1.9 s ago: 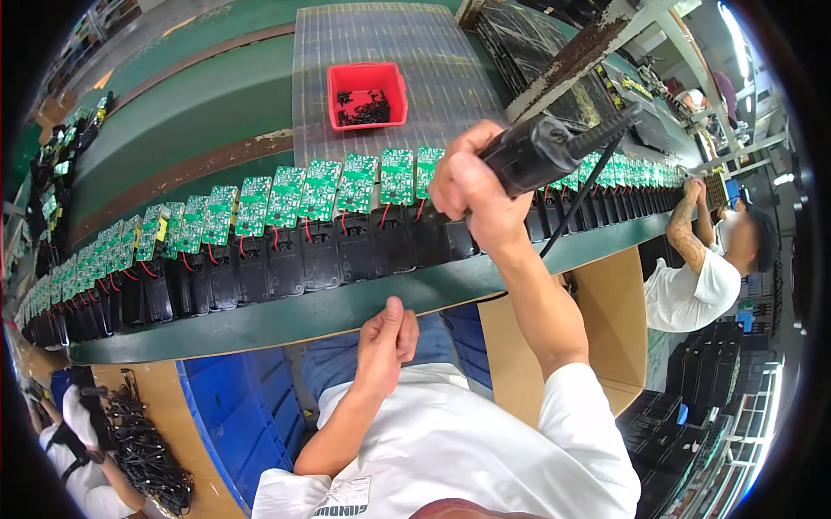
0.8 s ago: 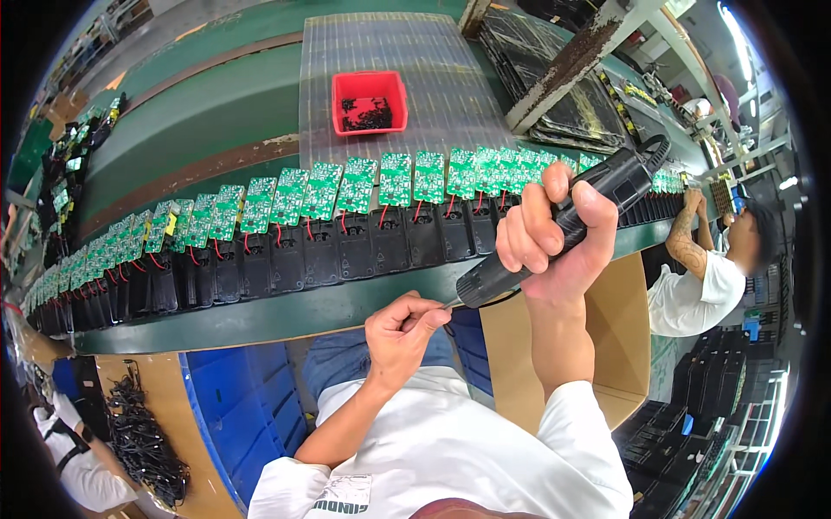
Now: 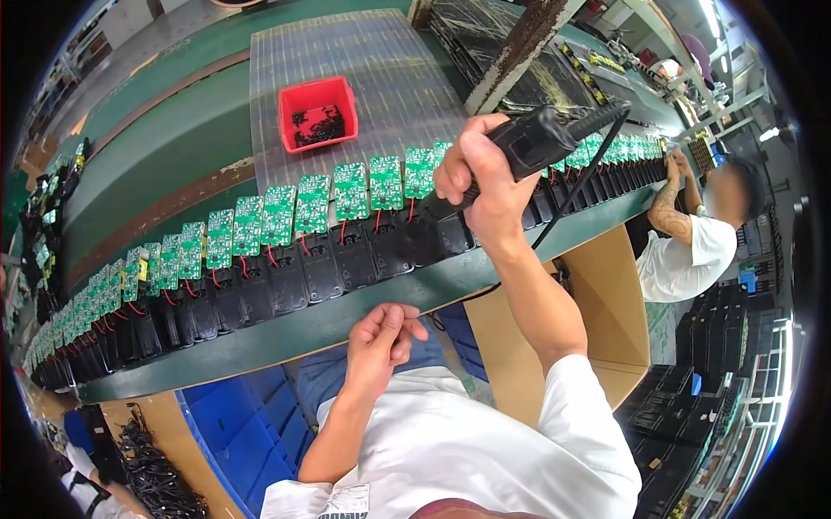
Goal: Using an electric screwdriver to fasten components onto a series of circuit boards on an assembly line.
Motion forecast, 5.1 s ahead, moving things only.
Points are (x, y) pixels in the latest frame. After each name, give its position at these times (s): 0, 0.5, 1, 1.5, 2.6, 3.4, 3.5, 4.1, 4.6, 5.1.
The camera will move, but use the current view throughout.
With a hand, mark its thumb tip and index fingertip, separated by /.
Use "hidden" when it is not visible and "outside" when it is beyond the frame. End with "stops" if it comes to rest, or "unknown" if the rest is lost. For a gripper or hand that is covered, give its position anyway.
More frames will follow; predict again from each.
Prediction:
black electric screwdriver: (506, 156) (469, 150) (564, 212) (604, 192) (567, 162) (539, 220) (545, 225) (582, 162) (555, 153) (598, 203)
left hand: (398, 310)/(413, 309) (403, 305)/(413, 305) (444, 303)/(443, 296) (417, 301)/(416, 277) (449, 303)/(457, 306) (455, 304)/(458, 297) (450, 300)/(453, 289) (425, 305)/(442, 302) (447, 310)/(452, 312) (480, 294)/(476, 293)
right hand: (468, 136)/(468, 142) (421, 156)/(430, 152) (580, 168)/(564, 173) (572, 161)/(558, 167) (530, 132)/(526, 137) (568, 165)/(554, 173) (580, 175)/(566, 180) (561, 137)/(557, 145) (519, 141)/(525, 135) (622, 161)/(611, 165)

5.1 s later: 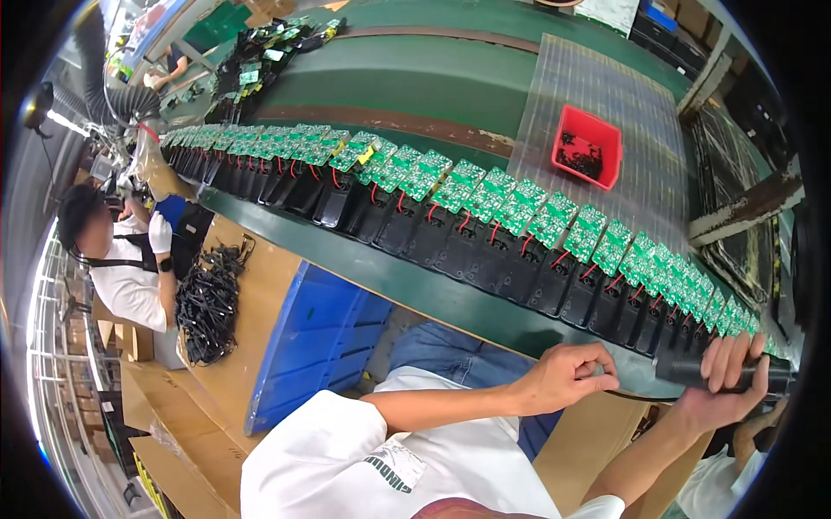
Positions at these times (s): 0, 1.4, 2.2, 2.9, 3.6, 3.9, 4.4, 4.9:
black electric screwdriver: (730, 374) (759, 348) (743, 308) (740, 400) (765, 358) (760, 341) (755, 317) (757, 313)
left hand: (606, 381)/(603, 378) (578, 373)/(589, 374) (587, 373)/(589, 382) (626, 396)/(633, 387) (602, 370)/(610, 377) (606, 374)/(606, 388) (613, 377)/(600, 402) (607, 402)/(593, 421)
right hand: (763, 352)/(756, 349) (762, 314)/(753, 321) (725, 287)/(725, 291) (765, 383)/(760, 379) (769, 327)/(762, 328) (759, 310)/(756, 312) (746, 298)/(743, 301) (743, 296)/(742, 299)

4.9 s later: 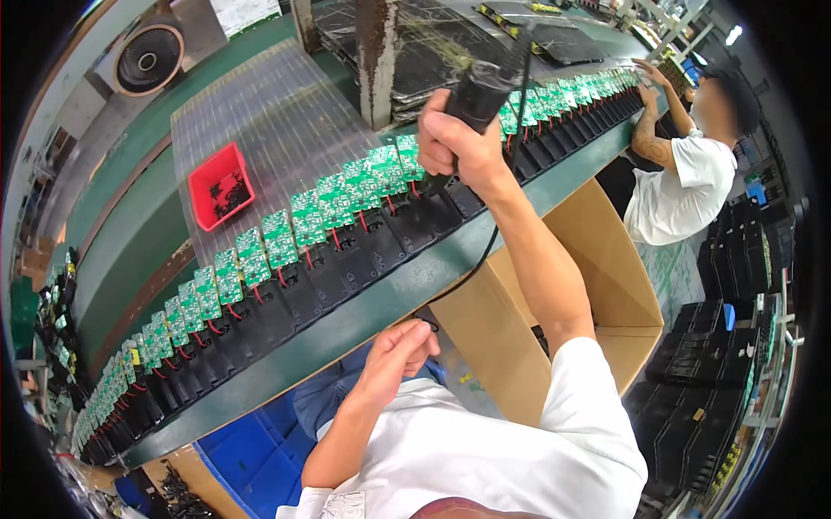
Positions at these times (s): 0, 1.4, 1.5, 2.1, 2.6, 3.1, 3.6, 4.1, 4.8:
black electric screwdriver: (467, 112) (304, 379) (302, 380) (298, 382) (302, 382) (300, 388) (303, 388) stops
row of green circuit boards with black housings: (197, 331) (184, 347) (174, 357) (172, 363) (147, 387) stops
row of green circuit boards with black housings: (578, 110) (578, 110) (578, 110) (545, 125) (386, 238) stops
left hand: (423, 328)/(432, 350) (274, 378)/(289, 367) (273, 376)/(289, 365) (279, 378)/(291, 369) (302, 377)/(306, 373) (303, 384)/(305, 383) stops
right hand: (429, 124)/(433, 125) (382, 227)/(358, 160) (376, 232)/(352, 161) (373, 195)/(357, 137) (164, 331)/(161, 287) (152, 355)/(143, 310) (139, 350)/(122, 306) (311, 237)/(284, 190) (293, 255)/(262, 206)

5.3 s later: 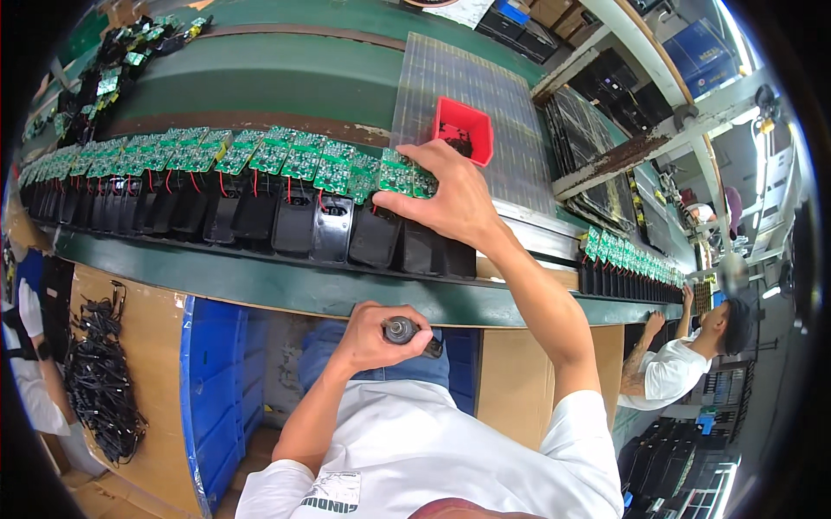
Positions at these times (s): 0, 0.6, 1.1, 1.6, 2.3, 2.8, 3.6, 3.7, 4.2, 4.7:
black electric screwdriver: (410, 336) (408, 336) (409, 336) (412, 334) (333, 300) (330, 299) (235, 286) (235, 287) (244, 299) (244, 323)
row of green circuit boards with black housings: (260, 188) (291, 191) (299, 191) (296, 188) (178, 185) (158, 191) (106, 182) (95, 177) (72, 189) (77, 189)
left hand: (419, 333)/(421, 330) (413, 337)/(417, 332) (414, 334)/(418, 329) (419, 332)/(423, 326) (350, 286)/(348, 292) (327, 270)/(332, 281) (198, 256)/(222, 257) (202, 258)/(227, 259) (211, 270)/(230, 266) (185, 270)/(205, 282)
right hand: (390, 199)/(406, 153) (417, 160)/(426, 135) (461, 257)/(455, 243) (449, 252)/(445, 242) (441, 189)/(441, 158) (402, 179)/(412, 146) (207, 146)/(226, 114) (184, 145)/(204, 114) (109, 153)/(131, 126) (354, 169)/(359, 110)

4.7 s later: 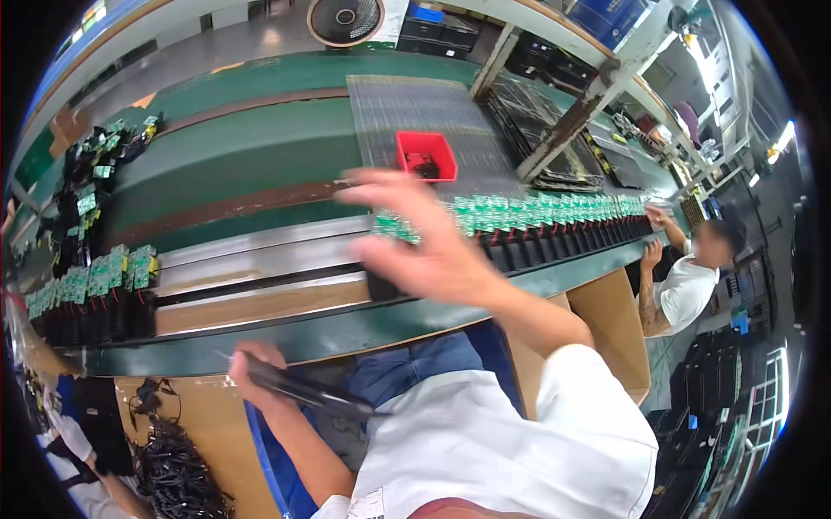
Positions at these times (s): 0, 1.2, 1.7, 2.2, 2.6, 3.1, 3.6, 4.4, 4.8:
black electric screwdriver: (301, 387) (568, 348) (617, 298) (412, 208) (255, 149) (237, 216) (231, 172) (158, 152) (115, 213)
row of green circuit boards with black housings: (532, 230) (449, 238) (302, 264) stops
left hand: (235, 356)/(256, 362) (537, 322)/(539, 325) (550, 295)/(569, 299) (330, 332)/(351, 323) (326, 326)/(356, 329) (311, 330)/(336, 330) (306, 323)/(302, 310) (266, 342)/(268, 322) (253, 351)/(267, 339)
right hand: (364, 242)/(351, 190) (615, 227)/(621, 226) (623, 317)/(609, 262) (385, 247)/(347, 198) (214, 195)/(204, 183) (203, 225)/(201, 219) (202, 144)/(191, 160) (125, 154)/(121, 166) (94, 229)/(99, 232)

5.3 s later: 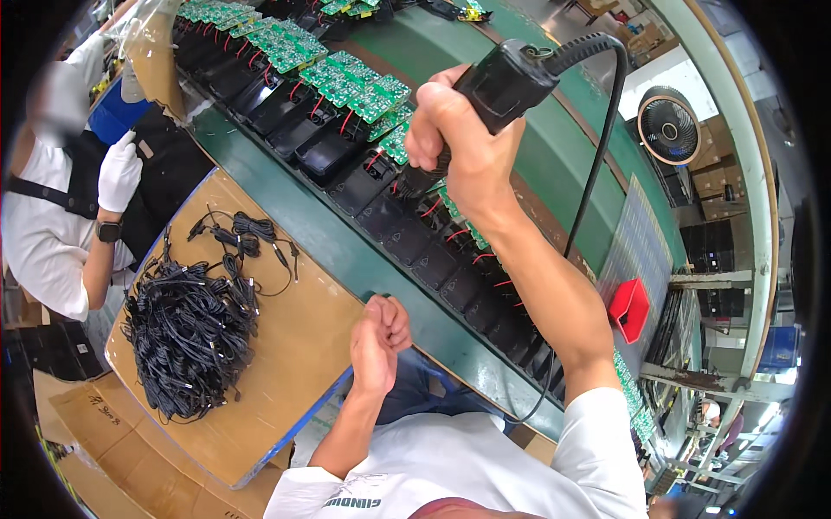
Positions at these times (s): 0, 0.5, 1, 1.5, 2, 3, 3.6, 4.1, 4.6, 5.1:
black electric screwdriver: (480, 106) (513, 107) (623, 223) (590, 180) (535, 161) (636, 241) (622, 273) (641, 262) (565, 202) (550, 203)
left hand: (381, 301)/(399, 310) (420, 291)/(425, 286) (458, 308)/(458, 293) (397, 296)/(412, 282) (388, 307)/(407, 299) (420, 321)/(438, 325) (468, 339)/(464, 331) (440, 323)/(445, 314) (420, 323)/(430, 321) (456, 328)/(452, 326)
right hand: (431, 91)/(428, 97) (448, 97)/(444, 103) (637, 156)/(610, 157) (565, 132)/(550, 141) (496, 127)/(492, 133) (617, 204)/(598, 209) (643, 224)/(625, 227) (627, 213)/(611, 215) (533, 175)/(528, 179) (519, 183)/(518, 188)

